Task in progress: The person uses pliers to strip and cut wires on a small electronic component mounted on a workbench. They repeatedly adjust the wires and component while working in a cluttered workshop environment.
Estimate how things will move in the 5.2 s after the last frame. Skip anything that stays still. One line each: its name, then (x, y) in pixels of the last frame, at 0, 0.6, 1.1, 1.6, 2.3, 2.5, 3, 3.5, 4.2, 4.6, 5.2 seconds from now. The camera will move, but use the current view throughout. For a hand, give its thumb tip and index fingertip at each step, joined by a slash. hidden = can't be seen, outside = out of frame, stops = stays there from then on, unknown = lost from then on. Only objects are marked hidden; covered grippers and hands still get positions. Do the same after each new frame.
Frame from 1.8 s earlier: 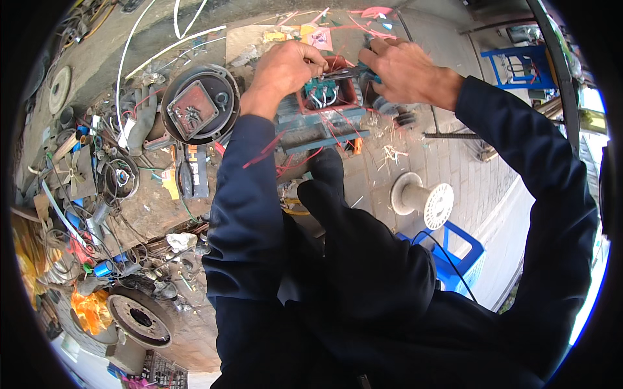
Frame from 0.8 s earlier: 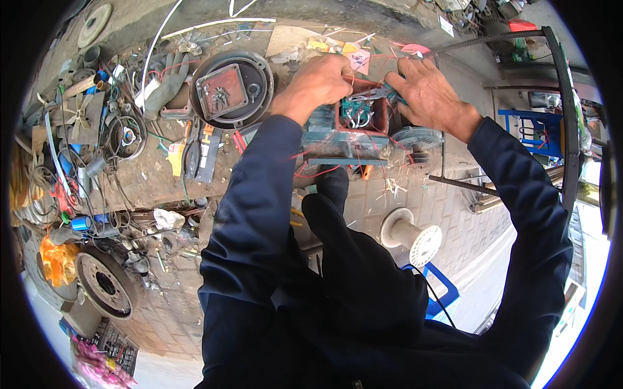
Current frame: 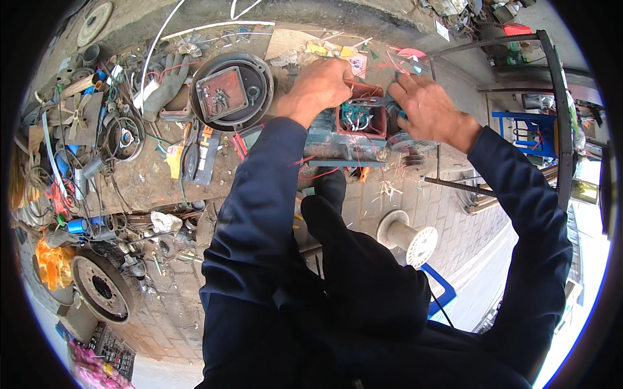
teal-handled pliers: (389, 103) (384, 118) (384, 93) (377, 88) (376, 85) (378, 88) (379, 84) (381, 80) (373, 89) (373, 88) (380, 81)
left hand: (342, 89)/(349, 84) (340, 90)/(347, 84) (341, 92)/(346, 85) (344, 90)/(346, 86) (353, 91)/(351, 84) (351, 93)/(347, 85) (359, 96)/(367, 88) (353, 80)/(350, 69) (337, 88)/(342, 83) (338, 88)/(341, 83) (344, 88)/(347, 77)
right hand: (402, 117)/(397, 93) (397, 136)/(398, 111) (399, 103)/(390, 82) (397, 90)/(378, 72) (393, 75)/(375, 68) (394, 83)/(379, 70) (404, 111)/(391, 85) (397, 81)/(388, 64) (393, 88)/(383, 75) (393, 84)/(381, 74) (396, 80)/(371, 66)

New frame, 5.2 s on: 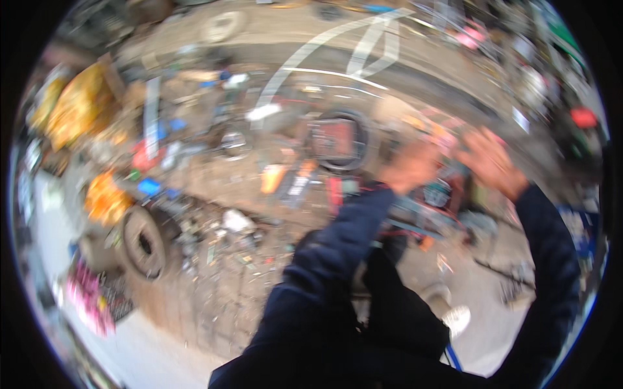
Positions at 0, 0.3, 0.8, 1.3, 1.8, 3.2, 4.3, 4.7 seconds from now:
thin red wires: hidden hidden hidden (400, 195) (400, 187) (402, 181) (404, 172) (405, 170)
right hand: (474, 169)/(458, 154) (478, 164)/(470, 151) (477, 164)/(474, 149) (479, 170)/(464, 155) (474, 168)/(459, 155) (471, 162)/(459, 155) (471, 156)/(458, 150) (471, 158)/(458, 149)

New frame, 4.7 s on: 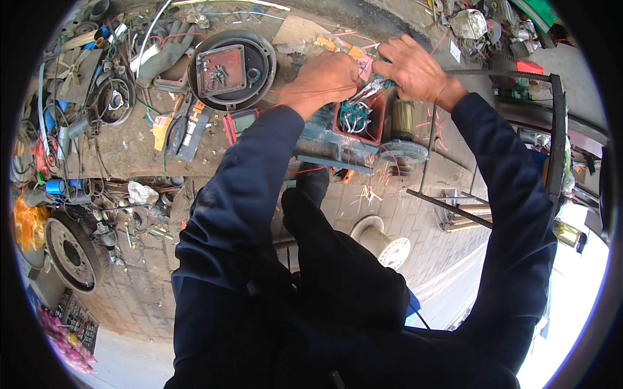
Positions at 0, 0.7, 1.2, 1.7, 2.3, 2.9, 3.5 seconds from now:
right hand: (397, 78)/(380, 67) (407, 102)/(392, 81) (400, 84)/(380, 69) (401, 84)/(381, 68) (402, 79)/(382, 65) (398, 75)/(378, 65) (394, 72)/(373, 61)

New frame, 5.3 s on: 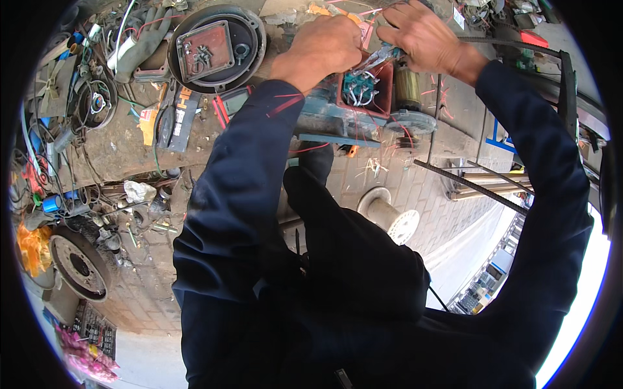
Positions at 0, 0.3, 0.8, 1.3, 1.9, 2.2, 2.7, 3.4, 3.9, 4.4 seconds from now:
teal-handled pliers: (384, 53) (390, 62) (398, 61) (414, 114) (369, 119) (367, 116) (370, 113) (369, 114) (373, 106) (364, 100)
thin red wires: (307, 92) (310, 96) (307, 88) (310, 78) (284, 93) (287, 113) (275, 95) (288, 111) (281, 101) (291, 111)
left hand: (357, 54)/(349, 49) (355, 54)/(350, 48) (352, 55)/(348, 49) (353, 57)/(347, 50) (345, 57)/(339, 54) (341, 58)/(336, 55) stops
right hand: (405, 58)/(389, 39) (418, 66)/(401, 48) (427, 66)/(411, 41) (403, 129)/(398, 134) (375, 128)/(343, 140) (375, 123)/(344, 137) (380, 128)/(349, 144) (375, 117)/(354, 136) (375, 120)/(367, 131) (356, 110)/(348, 117)

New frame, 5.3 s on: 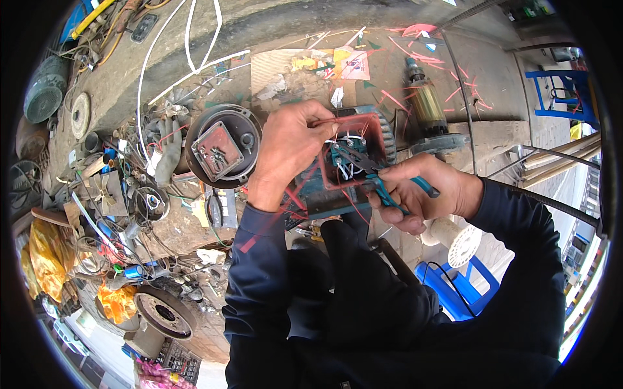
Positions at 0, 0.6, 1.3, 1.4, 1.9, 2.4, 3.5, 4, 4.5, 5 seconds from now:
teal-handled pliers: (376, 172) (358, 185) (361, 183) (361, 183) (349, 184) (382, 199) (370, 183) (368, 185) (370, 181) (374, 181)
thin red wires: (294, 194) (295, 198) (290, 191) (295, 195) (288, 192) (285, 192) (281, 188) (285, 196) (279, 190) (287, 198)
right hand: (383, 170)/(378, 205) (358, 200)/(357, 220) (369, 183)/(361, 211) (367, 187)/(361, 214) (346, 200)/(339, 213) (385, 206)/(362, 229) (375, 200)/(351, 222) (374, 206)/(349, 228) (379, 195)/(359, 217) (385, 191)/(365, 209)

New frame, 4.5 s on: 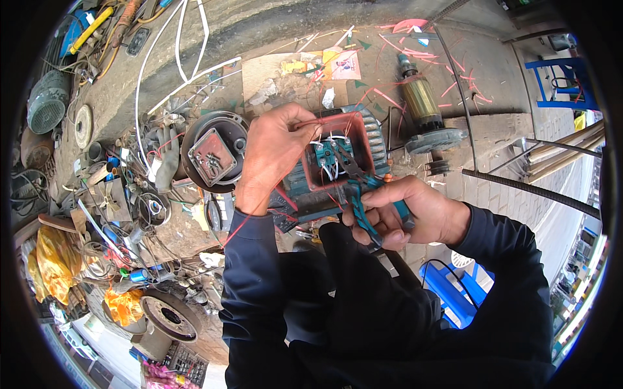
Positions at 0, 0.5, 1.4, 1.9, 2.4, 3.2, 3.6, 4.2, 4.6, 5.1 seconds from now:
teal-handled pliers: (357, 179) (359, 178) (327, 189) (333, 195) (371, 196) (383, 181) (389, 173) (385, 169) stops
electric motor with red terminal box: (329, 167) (329, 167) (329, 167) (328, 164) (321, 170) (341, 176) (344, 163) stops
thin red wires: (272, 192) (280, 198) (272, 193) (266, 190) (261, 192) (289, 181) (302, 176) (299, 172) (296, 173) (297, 177)
left hand: (316, 128)/(311, 125) (318, 127)/(313, 125) (317, 128)/(310, 123) (310, 129)/(306, 125) (314, 136)/(308, 124) (353, 131)/(348, 119) (356, 126)/(346, 117) stops
right hand: (367, 192)/(348, 215) (371, 188)/(352, 206) (315, 193)/(308, 199) (329, 205)/(307, 218) (372, 206)/(353, 220) (394, 187)/(378, 198) (394, 192)/(376, 208) (391, 187)/(373, 207) (400, 172)/(388, 199) (398, 169)/(391, 195)

